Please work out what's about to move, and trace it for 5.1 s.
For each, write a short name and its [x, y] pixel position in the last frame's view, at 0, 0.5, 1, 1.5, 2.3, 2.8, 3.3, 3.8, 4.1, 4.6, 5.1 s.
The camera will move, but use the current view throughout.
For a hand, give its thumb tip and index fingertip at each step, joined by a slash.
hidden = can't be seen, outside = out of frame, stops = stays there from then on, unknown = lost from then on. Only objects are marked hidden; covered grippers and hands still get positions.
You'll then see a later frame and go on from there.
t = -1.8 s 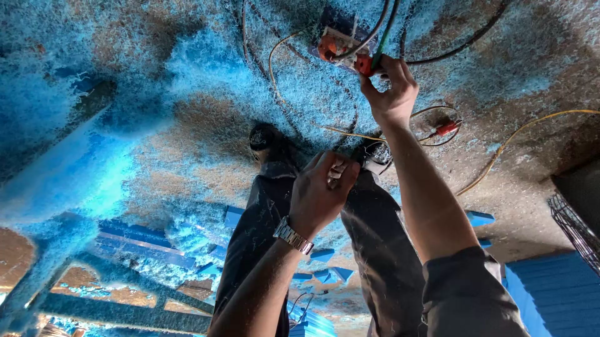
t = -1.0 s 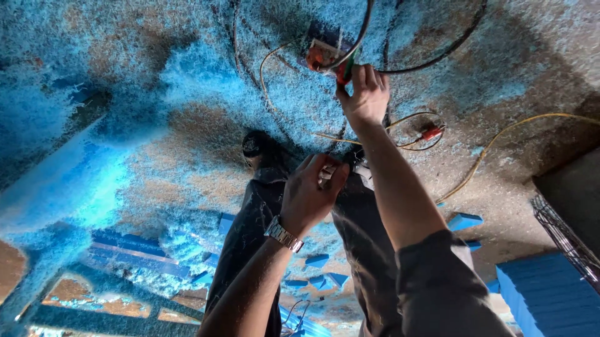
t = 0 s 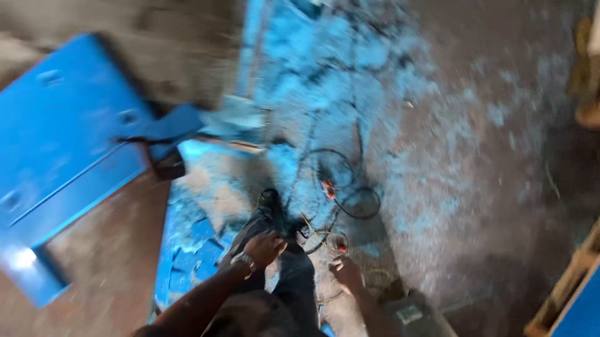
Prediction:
blue plastic plate with four holes: [61, 131] [61, 131] [40, 90] [46, 95] [32, 99] [16, 97] [3, 98] outside outside outside outside
sliding metal saw table with clamped blue guide: [84, 262] [84, 262] [84, 262] outside outside outside outside outside outside outside outside
left hand: [278, 252]/[285, 245] outside outside outside outside outside outside stops
right hand: [330, 265]/[334, 261] [100, 233]/[105, 218] outside outside outside outside outside outside outside outside outside

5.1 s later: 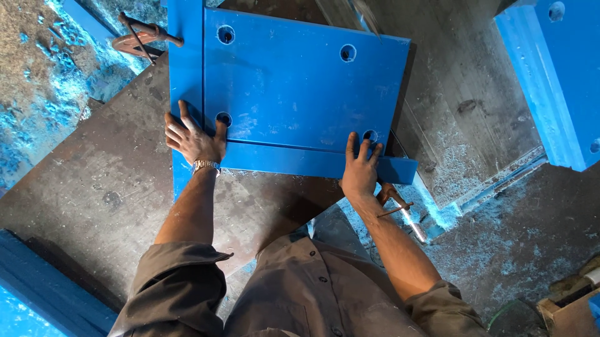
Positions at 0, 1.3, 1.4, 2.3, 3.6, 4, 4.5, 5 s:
red plug with green-taped cable: [355, 232] [355, 232] [355, 232] [355, 232] [355, 232] [398, 265] [395, 278] [391, 274]
extension socket box: [356, 225] [356, 225] [356, 225] [356, 225] [356, 225] [400, 256] stops
blue plastic plate with four holes: [300, 81] [298, 78] [298, 78] [298, 101] stops
sliding metal saw table with clamped blue guide: [145, 184] [139, 173] [137, 173] [132, 172] hidden hidden hidden hidden
left hand: [223, 118]/[176, 101] [222, 115]/[178, 100] [222, 114]/[178, 100] [323, 237]/[310, 222] [408, 271]/[417, 270] [407, 262]/[409, 262] [404, 263]/[410, 263] [378, 281]/[380, 276]
right hand: [353, 168]/[354, 133] [351, 163]/[356, 131] [349, 161]/[356, 131] [343, 293]/[345, 276] [403, 275]/[409, 278] [401, 269]/[406, 272] [397, 279]/[404, 281] [380, 286]/[379, 286]

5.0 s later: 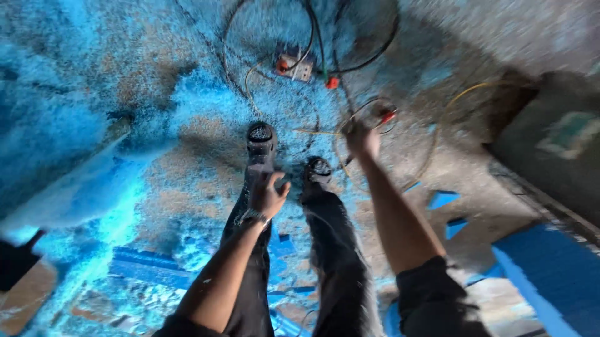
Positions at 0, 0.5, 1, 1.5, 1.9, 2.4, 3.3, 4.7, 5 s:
left hand: [288, 183]/[281, 175] [216, 333]/[217, 325] outside outside outside outside outside outside outside
right hand: [348, 128]/[353, 125] [365, 279]/[370, 269] outside outside outside outside outside outside outside

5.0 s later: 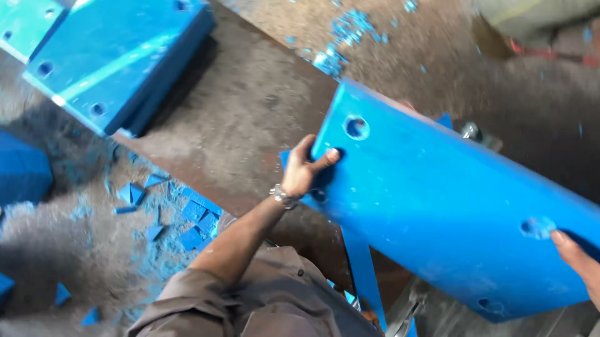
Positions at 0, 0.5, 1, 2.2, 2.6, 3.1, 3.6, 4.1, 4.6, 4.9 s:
blue plastic plate with four holes: [441, 206] [212, 129] [138, 68] [116, 69] stops
small blue triangular offcut: [408, 333] [408, 333] [408, 333] [408, 333] [408, 333] outside outside hidden hidden hidden
sliding metal saw table with clamped blue guide: [277, 131] [277, 131] [277, 131] [285, 121] [283, 119] [281, 122] [279, 121] [283, 123] [287, 119] [283, 123]
left hand: [339, 156]/[327, 138] [97, 143]/[109, 150] [65, 111]/[54, 120] [293, 246]/[309, 220] [306, 248]/[312, 220] [304, 249]/[309, 221] [304, 250]/[310, 222] [304, 252]/[310, 224] [301, 251]/[309, 221] [333, 250]/[332, 226]
right hand: [536, 245]/[546, 233] [248, 80]/[266, 80] outside [255, 300]/[260, 300] outside outside outside [277, 301]/[286, 294] outside outside

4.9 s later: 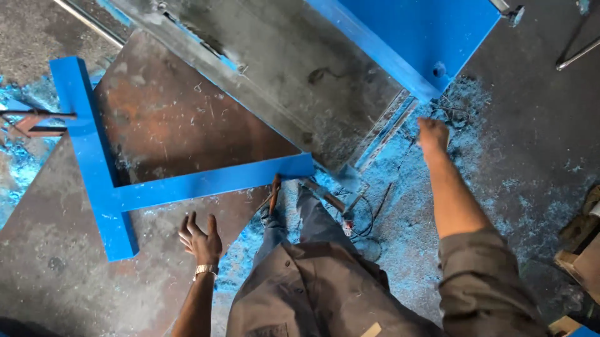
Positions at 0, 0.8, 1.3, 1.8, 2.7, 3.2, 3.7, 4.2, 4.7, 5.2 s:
blue plastic plate with four holes: [427, 28] [427, 28] outside [394, 27] [187, 130] [145, 121] [141, 122] [143, 124] [180, 114] [157, 119]
left hand: [215, 217]/[194, 213] [266, 140]/[264, 136] [292, 134]/[288, 132] [306, 112]/[306, 117] [144, 171]/[146, 170] [130, 169]/[129, 172] [95, 177]/[96, 176] [101, 181]/[96, 180] [90, 194]/[96, 198] [114, 160]/[94, 167]
right hand: [420, 118]/[422, 123] [437, 60]/[444, 61] [425, 55]/[433, 60] [428, 124]/[430, 108] [308, 149]/[304, 132] [260, 134]/[260, 132] [273, 130]/[281, 127] [274, 126]/[280, 124] [270, 129]/[273, 133] [273, 132]/[280, 132]

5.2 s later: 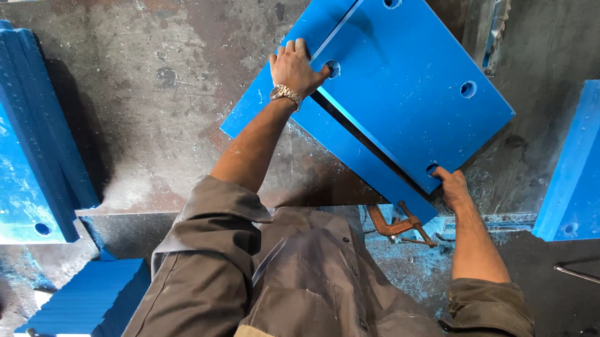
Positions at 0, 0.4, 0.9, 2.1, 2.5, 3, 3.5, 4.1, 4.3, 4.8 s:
red plug with green-taped cable: hidden hidden hidden hidden [301, 227] [301, 227] [301, 227] [322, 287] [330, 294] [335, 294]
blue plastic plate with four holes: [408, 86] [403, 90] [407, 89] [406, 88] [398, 96] [398, 96] hidden hidden hidden hidden
left hand: [329, 68]/[304, 52] [322, 78]/[292, 43] [317, 79]/[290, 21] [317, 77]/[287, 21] [323, 105]/[309, 68] [324, 276]/[324, 269] [323, 310]/[323, 305] [327, 312]/[328, 310] stops
right hand: [434, 171]/[437, 177] [427, 175]/[425, 177] [422, 173]/[429, 184] [421, 169]/[425, 182] [457, 217]/[446, 218] [326, 294]/[321, 297] [308, 302]/[304, 303] [320, 284]/[323, 289] [328, 293]/[330, 295] [333, 294]/[335, 297]

